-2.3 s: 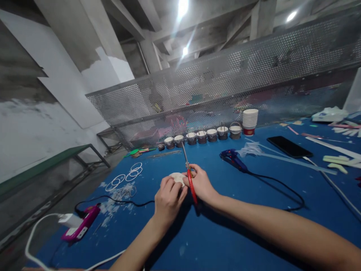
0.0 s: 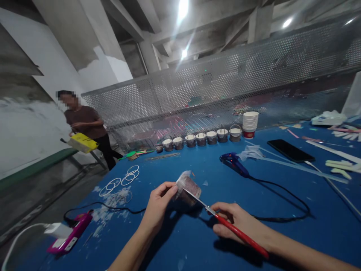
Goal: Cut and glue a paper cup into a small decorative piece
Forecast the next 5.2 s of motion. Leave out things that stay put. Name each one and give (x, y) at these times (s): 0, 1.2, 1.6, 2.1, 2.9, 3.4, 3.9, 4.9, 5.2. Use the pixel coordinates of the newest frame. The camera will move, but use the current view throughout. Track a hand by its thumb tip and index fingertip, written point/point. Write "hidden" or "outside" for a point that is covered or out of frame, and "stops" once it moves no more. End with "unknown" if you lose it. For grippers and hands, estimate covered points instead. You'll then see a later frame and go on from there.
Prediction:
paper cup with translucent wrap: (188, 189) (189, 191) (189, 190) (190, 191) (190, 190) (192, 191) (192, 192) (192, 208) (192, 213)
red-handled scissors: (218, 218) (217, 219) (216, 218) (216, 217) (217, 217) (217, 216) (221, 214) (229, 212) (232, 214)
left hand: (178, 187)/(178, 189) (179, 191)/(181, 192) (179, 192)/(182, 191) (179, 191)/(181, 192) (181, 193)/(183, 193) (181, 193)/(183, 193) (180, 192)/(182, 194) (186, 201)/(191, 204) (186, 204)/(195, 207)
right hand: (210, 231)/(211, 224) (210, 233)/(208, 221) (210, 232)/(209, 219) (209, 232)/(210, 220) (210, 233)/(210, 220) (209, 231)/(215, 226) (215, 230)/(218, 226) (228, 227)/(229, 228) (231, 233)/(236, 228)

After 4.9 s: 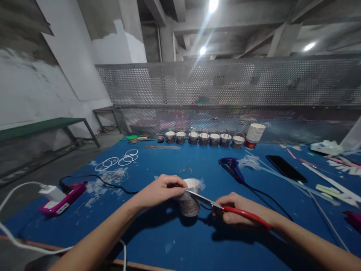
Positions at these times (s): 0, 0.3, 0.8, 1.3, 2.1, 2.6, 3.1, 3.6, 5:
paper cup with translucent wrap: (190, 198) (189, 202) (187, 206) (186, 209) (185, 213) (185, 214) (184, 214) (181, 194) (185, 176)
red-handled scissors: (224, 209) (226, 211) (227, 212) (227, 213) (226, 212) (226, 212) (223, 213) (230, 221) (195, 169)
left hand: (185, 190)/(189, 194) (184, 193)/(192, 198) (187, 196)/(195, 202) (187, 203)/(195, 209) (190, 207)/(197, 216) (189, 209)/(197, 220) (188, 211)/(196, 223) (183, 187)/(188, 190) (187, 193)/(194, 189)
right hand: (222, 221)/(219, 223) (224, 226)/(226, 224) (224, 228)/(227, 225) (227, 231)/(226, 226) (225, 230)/(231, 229) (224, 230)/(234, 229) (223, 233)/(231, 228) (232, 244)/(227, 222) (191, 173)/(192, 164)

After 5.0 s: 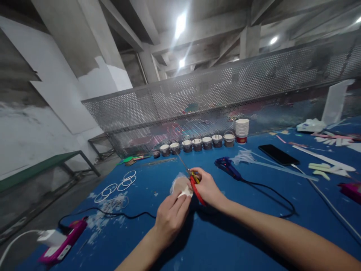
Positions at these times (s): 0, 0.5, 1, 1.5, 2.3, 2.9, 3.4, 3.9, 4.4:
paper cup with translucent wrap: (182, 187) (188, 194) (184, 198) (176, 191) (179, 194) (178, 198) (175, 190) stops
red-handled scissors: (191, 178) (194, 176) (197, 172) (193, 188) (194, 188) (196, 189) (209, 220) stops
left hand: (186, 204)/(192, 198) (173, 191)/(179, 190) (171, 194)/(173, 199) (167, 194)/(168, 197) (167, 194)/(173, 193) (173, 191)/(173, 194) (167, 186)/(167, 187) (171, 187)/(170, 189) (170, 186)/(170, 189)
right hand: (188, 183)/(188, 173) (192, 187)/(190, 176) (187, 177)/(192, 174) (182, 195)/(188, 182) (181, 194)/(189, 184) (185, 195)/(191, 185) (200, 233)/(201, 229) (196, 233)/(199, 229) (196, 233)/(199, 227)

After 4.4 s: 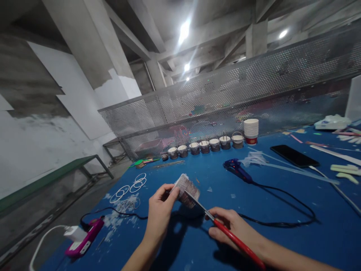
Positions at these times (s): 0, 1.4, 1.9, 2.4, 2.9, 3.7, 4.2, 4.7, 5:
paper cup with translucent wrap: (187, 191) (190, 200) (190, 204) (188, 209) (185, 213) (184, 221) (185, 225) stops
red-handled scissors: (215, 221) (220, 219) (225, 219) (226, 220) (228, 216) (228, 219) (231, 221) (232, 221) (229, 221)
left hand: (178, 188)/(179, 190) (182, 193)/(185, 196) (183, 196)/(187, 200) (183, 200)/(189, 205) (184, 205)/(192, 212) (187, 216)/(194, 221) (190, 219)/(195, 226) (191, 220)/(197, 226) (192, 219)/(199, 227)
right hand: (206, 234)/(209, 230) (213, 231)/(215, 231) (218, 231)/(226, 234) (221, 233)/(228, 235) (222, 231)/(237, 235) (225, 236)/(236, 239) (229, 238)/(233, 241) (229, 237)/(235, 240) (226, 236)/(232, 241)

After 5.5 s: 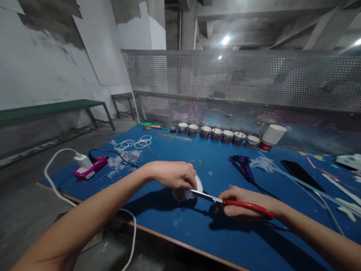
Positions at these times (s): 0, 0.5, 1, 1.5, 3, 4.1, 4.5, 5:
paper cup with translucent wrap: (187, 191) (185, 191) (186, 191) hidden (187, 169) (187, 159) (188, 162) (188, 164)
red-handled scissors: (226, 202) (221, 202) (219, 201) (219, 203) (202, 173) (200, 187) stops
right hand: (223, 215)/(227, 218) (217, 215)/(227, 217) (213, 214)/(224, 215) (213, 217)/(225, 220) (191, 174)/(198, 165) (197, 191)/(197, 180) stops

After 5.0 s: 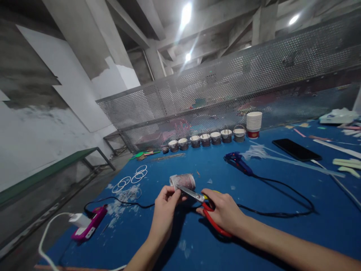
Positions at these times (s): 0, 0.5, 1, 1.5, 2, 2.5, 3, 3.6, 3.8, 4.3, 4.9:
paper cup with translucent wrap: (182, 184) (183, 185) (178, 184) (188, 203) (191, 203) (190, 200) (184, 192) (181, 187) stops
red-handled scissors: (205, 202) (204, 202) (211, 193) (187, 186) (201, 176) (198, 179) (208, 191) (215, 213) stops
left hand: (181, 189)/(179, 193) (182, 189)/(180, 194) (177, 188)/(173, 191) (186, 195)/(187, 195) (175, 185)/(180, 191) (186, 198)/(187, 198) (175, 191)/(178, 192) (173, 190)/(174, 192) stops
right hand: (200, 209)/(200, 197) (197, 208)/(201, 200) (201, 195)/(203, 189) (187, 195)/(180, 185) (200, 192)/(190, 178) (194, 191)/(190, 176) (199, 203)/(200, 189) (210, 227)/(209, 219) stops

